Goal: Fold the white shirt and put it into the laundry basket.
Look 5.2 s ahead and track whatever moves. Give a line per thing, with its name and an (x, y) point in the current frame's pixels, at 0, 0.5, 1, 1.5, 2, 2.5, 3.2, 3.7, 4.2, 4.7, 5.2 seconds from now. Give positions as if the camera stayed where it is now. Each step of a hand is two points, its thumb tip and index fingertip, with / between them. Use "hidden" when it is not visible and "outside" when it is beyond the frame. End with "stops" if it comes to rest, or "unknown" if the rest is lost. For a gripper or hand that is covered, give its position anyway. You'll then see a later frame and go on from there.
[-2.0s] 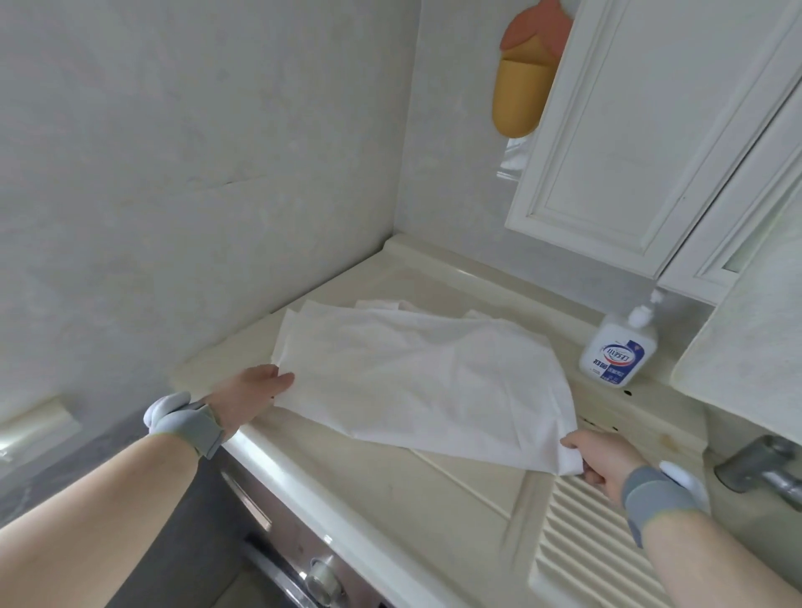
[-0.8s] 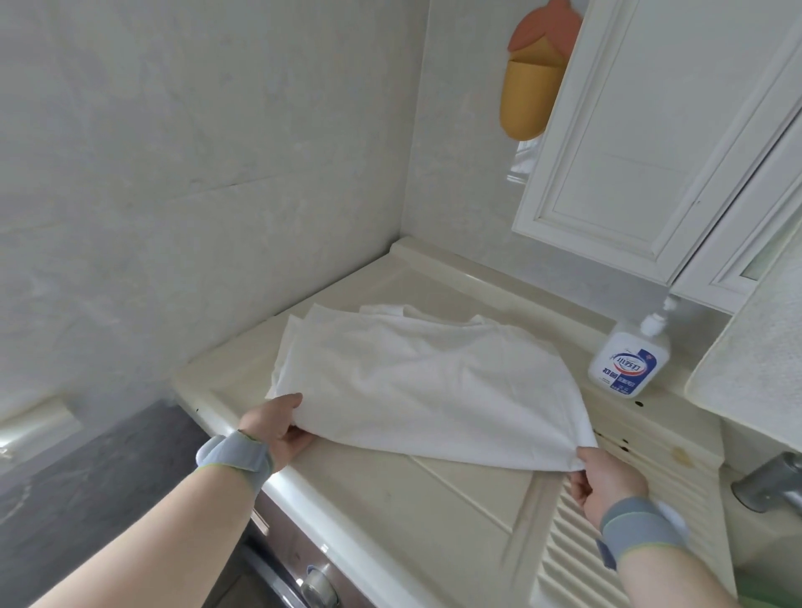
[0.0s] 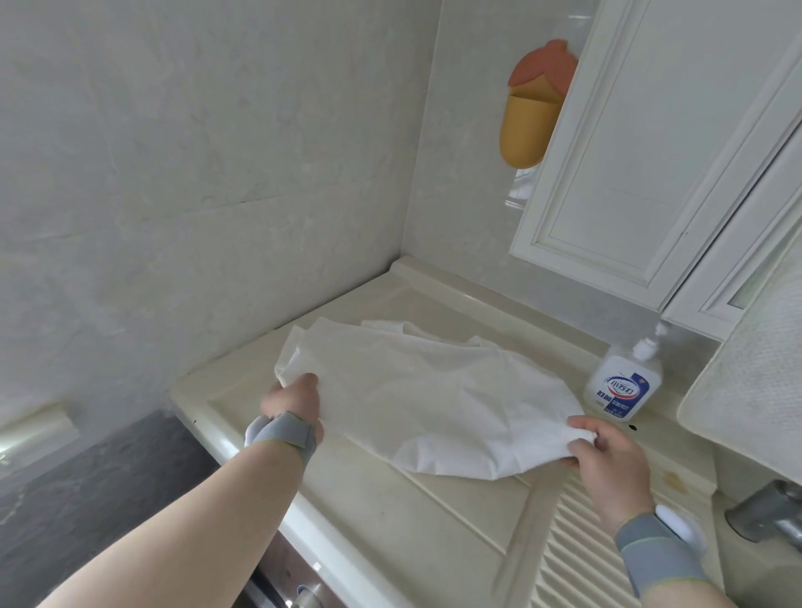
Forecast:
white shirt: (432, 399) (426, 448) (423, 453) (424, 451) (463, 369) (457, 290) (453, 302) (452, 311) (458, 234) (423, 361) (410, 421)
left hand: (312, 376)/(304, 373) (395, 350)/(374, 315) (426, 361)/(416, 308) (414, 371)/(419, 325) (360, 376)/(351, 361) (384, 171)/(357, 173) (384, 180)/(393, 175) (391, 196)/(399, 192) (418, 149)/(419, 142) (365, 351)/(371, 352) (344, 398)/(342, 398)
right hand: (572, 448)/(564, 425) (481, 378)/(486, 391) (428, 359)/(439, 359) (432, 346)/(447, 362) (498, 263)/(514, 287) (594, 177)/(589, 209) (570, 184)/(563, 198) (539, 218)/(545, 214) (539, 170)/(543, 171) (489, 372)/(499, 390) (491, 406)/(492, 425)

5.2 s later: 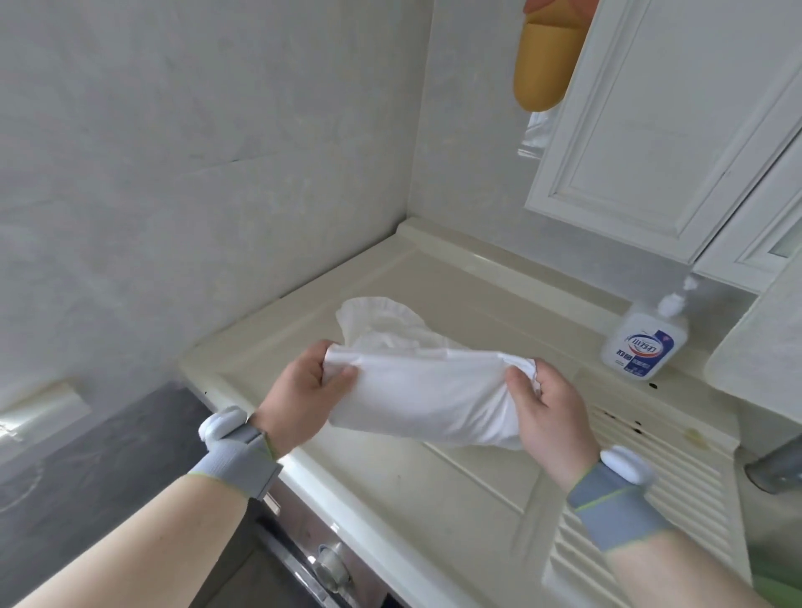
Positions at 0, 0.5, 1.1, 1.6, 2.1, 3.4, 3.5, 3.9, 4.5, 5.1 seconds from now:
white shirt: (424, 386) (426, 373) (430, 368) (409, 380) (408, 389) (414, 389) (416, 387) (425, 354) (434, 309) (404, 404)
left hand: (354, 365)/(352, 365) (373, 349)/(362, 350) (366, 345)/(356, 356) (346, 363)/(341, 375) (410, 385)/(410, 357) (375, 364)/(359, 375) (379, 365)/(362, 376) (371, 343)/(354, 284) (375, 304)/(368, 297) (361, 380)/(347, 361)
right hand: (508, 369)/(509, 388) (495, 325)/(503, 352) (498, 354)/(494, 358) (467, 345)/(479, 367) (417, 383)/(419, 357) (456, 374)/(472, 387) (457, 375)/(467, 389) (472, 368)/(479, 351) (503, 317)/(515, 308) (471, 365)/(479, 391)

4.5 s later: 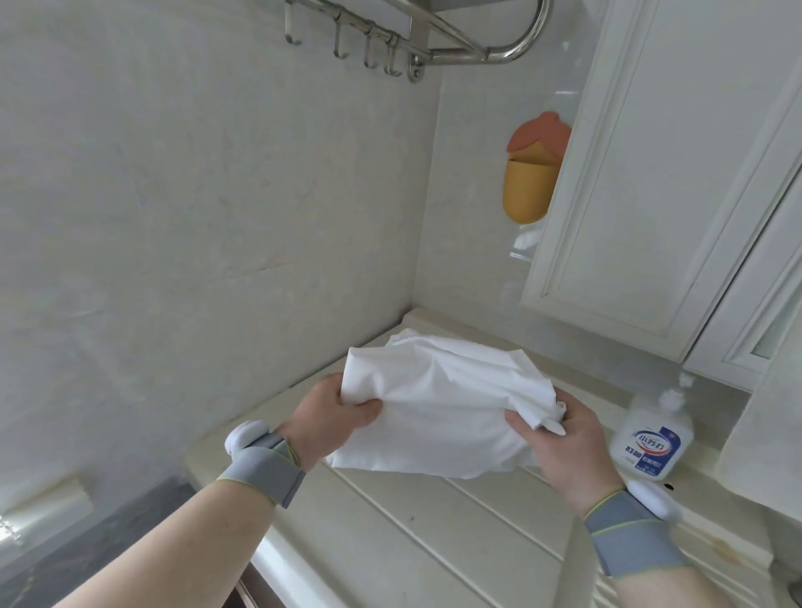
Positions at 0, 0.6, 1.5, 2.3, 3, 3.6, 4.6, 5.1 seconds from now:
white shirt: (439, 407) (410, 504) (433, 510) hidden hidden hidden hidden hidden
left hand: (383, 402)/(377, 393) (366, 477)/(353, 456) (383, 489)/(394, 470) outside unknown
right hand: (505, 416)/(515, 408) (477, 461)/(487, 490) (514, 488)/(529, 507) unknown

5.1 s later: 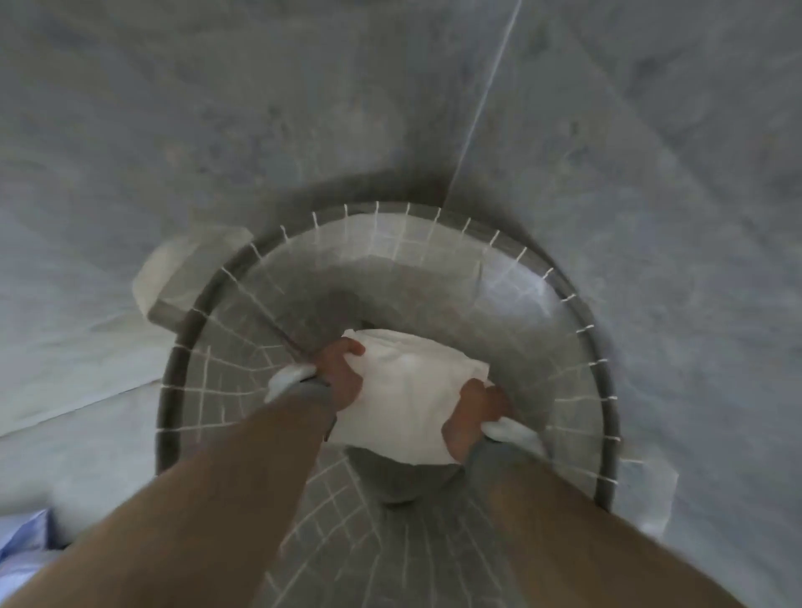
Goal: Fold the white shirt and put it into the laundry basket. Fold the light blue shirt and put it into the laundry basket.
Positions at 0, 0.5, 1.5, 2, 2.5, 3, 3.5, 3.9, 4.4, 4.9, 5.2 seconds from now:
white shirt: (403, 395) (386, 415) (259, 554) (259, 554) (259, 554) hidden hidden hidden hidden hidden hidden
light blue shirt: (23, 549) (23, 549) (23, 549) (23, 549) (23, 549) (23, 549) (23, 549) (84, 607) outside outside hidden
grey checked laundry basket: (391, 420) (391, 420) (399, 437) (333, 481) (417, 335) (417, 335) (417, 335) (417, 335) (417, 335) (417, 335) hidden
left hand: (348, 374)/(360, 349) (335, 386)/(342, 351) (204, 563)/(185, 562) outside outside unknown
right hand: (450, 408)/(470, 385) (427, 437)/(431, 407) outside outside outside outside outside outside outside unknown

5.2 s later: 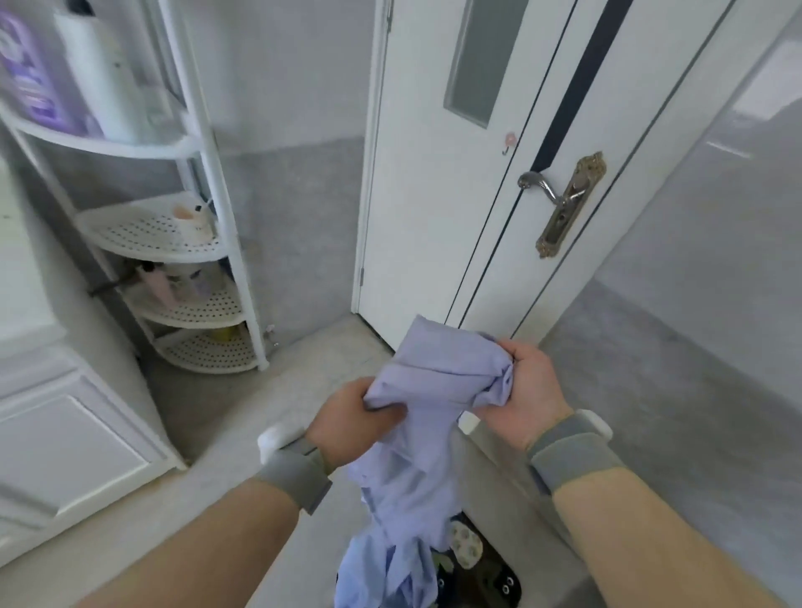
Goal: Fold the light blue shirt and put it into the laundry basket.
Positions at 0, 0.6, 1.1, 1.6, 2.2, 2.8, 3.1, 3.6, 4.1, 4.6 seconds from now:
light blue shirt: (420, 445) (224, 427) outside outside outside outside hidden hidden hidden hidden
left hand: (402, 406)/(402, 398) (180, 282)/(196, 285) outside unknown
right hand: (487, 346)/(479, 348) (210, 356)/(218, 327) outside outside unknown

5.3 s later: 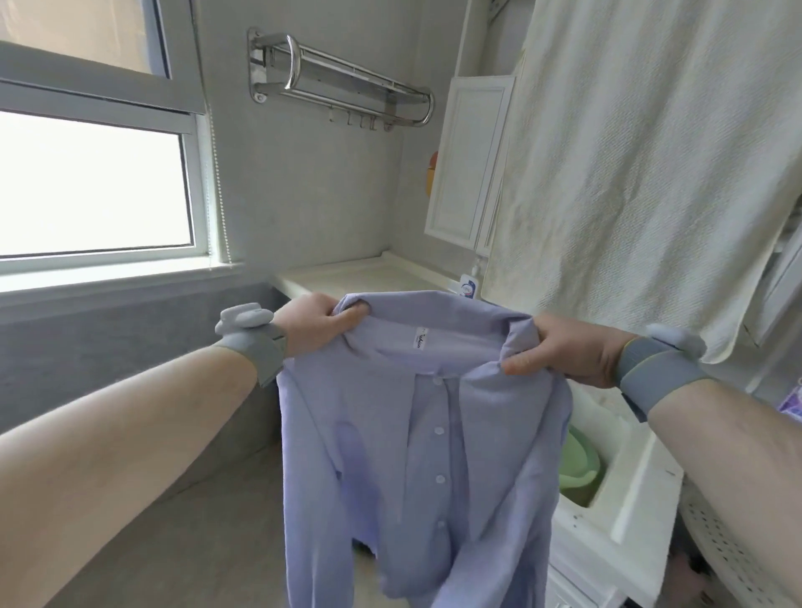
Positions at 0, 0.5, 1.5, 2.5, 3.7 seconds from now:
light blue shirt: (424, 451) (381, 403) (359, 329) (392, 306) (377, 305)
left hand: (366, 307)/(325, 331) (324, 277)/(320, 305) (318, 256)/(304, 261) (345, 235)/(342, 240) (350, 268)/(342, 270)
right hand: (499, 376)/(500, 371) (461, 338)/(453, 340) (455, 273)/(458, 276) (448, 250)/(449, 257) (411, 269)/(426, 269)

